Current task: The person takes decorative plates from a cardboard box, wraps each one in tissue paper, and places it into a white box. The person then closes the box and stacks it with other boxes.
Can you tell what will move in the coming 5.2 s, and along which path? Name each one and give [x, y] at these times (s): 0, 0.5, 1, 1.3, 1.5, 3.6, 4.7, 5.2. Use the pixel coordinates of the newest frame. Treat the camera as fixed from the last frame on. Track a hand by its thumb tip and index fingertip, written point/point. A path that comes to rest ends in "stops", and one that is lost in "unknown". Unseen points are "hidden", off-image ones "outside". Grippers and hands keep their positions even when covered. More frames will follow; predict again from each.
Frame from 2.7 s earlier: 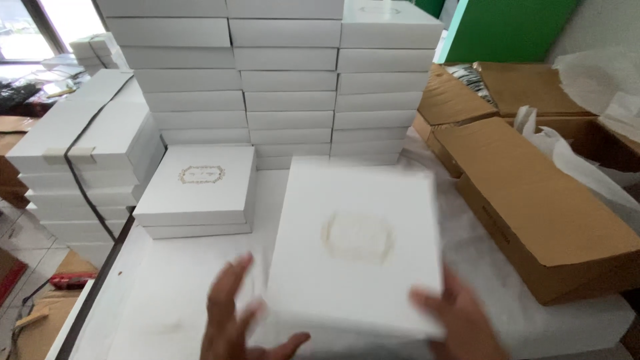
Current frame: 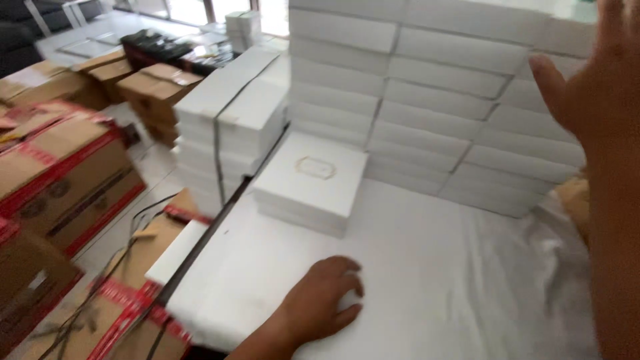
white gift box with gold emblem: [177, 253] [177, 253] [186, 258] [185, 252] [126, 235] [417, 224] stops
left hand: [357, 309]/[358, 299] [287, 270]/[281, 280] [174, 266]/[143, 280] [170, 264]/[141, 262] [86, 246]/[51, 247] [402, 269]/[420, 248] unknown

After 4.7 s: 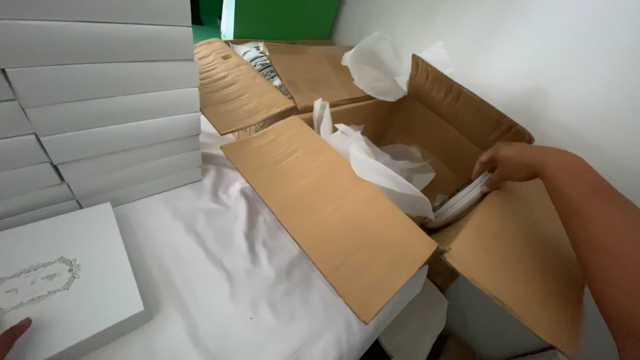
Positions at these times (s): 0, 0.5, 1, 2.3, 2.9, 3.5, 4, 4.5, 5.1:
blue floral plate: [460, 198] [435, 180] [435, 165] outside outside outside [233, 306] [186, 322] [240, 295]
blue floral plate: [464, 204] [442, 189] [438, 176] hidden hidden outside stops
small tissue paper piece: hidden hidden hidden hidden hidden hidden [180, 335] outside outside
right hand: [484, 191]/[474, 181] [435, 185]/[429, 163] [438, 169]/[455, 162] outside outside outside/[194, 359] [260, 293]/[251, 285] [239, 307]/[241, 268] [253, 294]/[247, 264]

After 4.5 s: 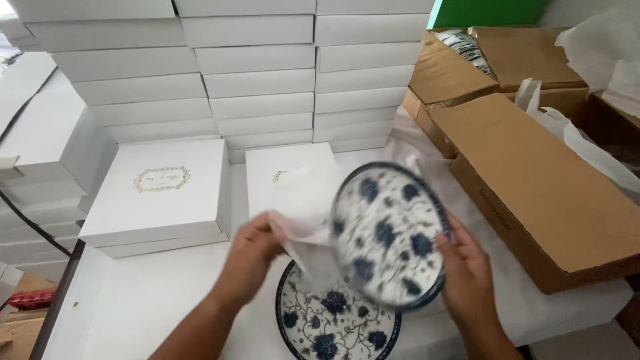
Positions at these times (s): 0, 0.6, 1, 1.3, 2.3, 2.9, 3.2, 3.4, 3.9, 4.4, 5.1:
blue floral plate: [389, 235] [428, 233] [342, 250] [309, 230] [279, 209] [266, 214] [265, 217] [270, 216] [256, 180] [249, 184] [336, 211]
small tissue paper piece: [305, 228] [330, 237] hidden hidden hidden hidden hidden hidden hidden hidden hidden
white tissue paper sheet: [622, 88] [622, 88] [622, 88] [622, 88] outside outside outside outside [274, 295] [326, 305] [333, 308]
left hand: [288, 234]/[302, 235] [318, 252]/[294, 199] [299, 274]/[312, 241] [256, 245]/[264, 240] [248, 241]/[246, 227] [230, 230]/[235, 233] [232, 228]/[235, 228] [233, 232]/[245, 219] [250, 242]/[225, 218] [210, 217]/[217, 213] [231, 270]/[281, 198]
right hand: [438, 236]/[436, 210] [443, 234]/[436, 212] [408, 242]/[406, 215] [401, 225]/[417, 192] [627, 33]/outside outside outside outside [354, 280]/[364, 291] [374, 261]/[385, 266] [387, 219]/[381, 204]

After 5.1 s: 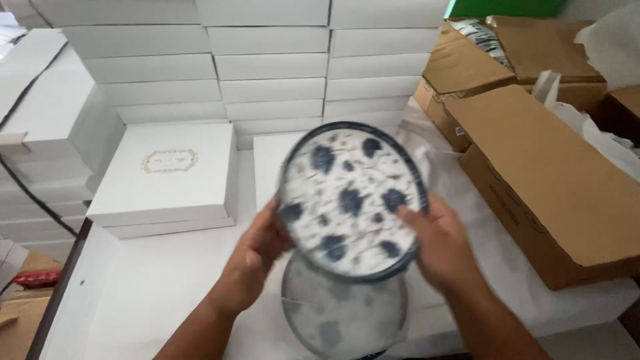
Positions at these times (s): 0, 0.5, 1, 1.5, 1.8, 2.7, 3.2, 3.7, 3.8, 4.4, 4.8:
blue floral plate: [352, 201] [430, 204] [423, 203] [423, 203] [423, 203] [423, 203] [423, 203] [423, 203] [423, 203] [424, 187] [365, 266]
white tissue paper sheet: [342, 305] [342, 305] [342, 305] [362, 295] [357, 321] [347, 296] stops
left hand: [250, 256]/[295, 187] [308, 244]/[298, 229] [309, 243]/[299, 235] [304, 264]/[299, 257] [299, 302]/[297, 262] [329, 328]/[316, 256] [339, 324]/[309, 258] [280, 262]/[271, 244] [278, 265]/[266, 237] outside/[309, 345] [284, 349]/[301, 350]
right hand: [400, 211]/[393, 196] [470, 217]/[462, 204] [449, 202]/[477, 210] [430, 270]/[429, 275] [413, 279]/[430, 295] [378, 302]/[378, 256] [358, 308]/[372, 240] [391, 235]/[412, 254] [414, 224]/[432, 243] [471, 202]/[463, 196] [423, 254]/[410, 234]

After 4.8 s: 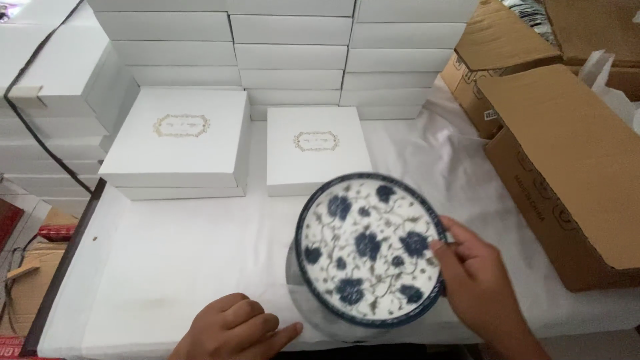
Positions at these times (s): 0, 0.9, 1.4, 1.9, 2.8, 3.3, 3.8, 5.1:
white gift box with gold emblem: [316, 145] [316, 145] [316, 145] [316, 145] [316, 145] [316, 145] [313, 136] [266, 303]
blue floral plate: [371, 249] [382, 256] [383, 262] [356, 277] [359, 271] [436, 221] stops
blue floral plate: [325, 292] [325, 292] [325, 292] [338, 287] [358, 280] [438, 226] hidden hidden
left hand: [282, 324]/[298, 326] [292, 328]/[299, 330] [292, 327]/[297, 327] [290, 329]/[301, 324] [314, 274]/[288, 287] [394, 224]/[360, 224] [306, 187]/[268, 134] [269, 339]/[215, 288]
right hand: [434, 242]/[422, 221] [444, 250]/[432, 229] [445, 254]/[434, 233] [409, 263]/[399, 243] [400, 260]/[393, 251] [464, 203]/[484, 198] [336, 177]/[353, 136] [332, 327]/[313, 281]

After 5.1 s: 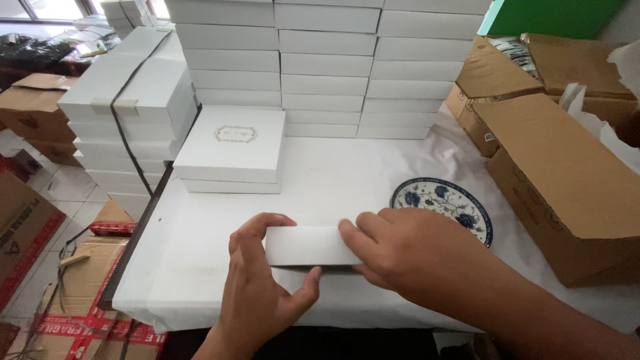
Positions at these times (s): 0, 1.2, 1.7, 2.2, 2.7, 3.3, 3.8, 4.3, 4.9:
white gift box with gold emblem: [312, 247] [336, 220] [331, 241] [331, 221] [329, 202] [338, 194] [360, 205] [361, 214] [381, 216]
left hand: [315, 271]/[281, 227] [279, 280]/[301, 221] [244, 280]/[284, 227] [271, 271]/[296, 208] [356, 291]/[345, 223] [402, 267]/[392, 213] [433, 317]/[446, 263] [324, 215]/[322, 195] [350, 221]/[344, 201]
right hand: [360, 267]/[348, 229] [373, 229]/[419, 164] [428, 212]/[417, 192] [492, 212]/[499, 234] [482, 230]/[475, 228] [489, 229]/[495, 228] [457, 228]/[461, 230] [440, 228]/[437, 228] [445, 238]/[444, 228]

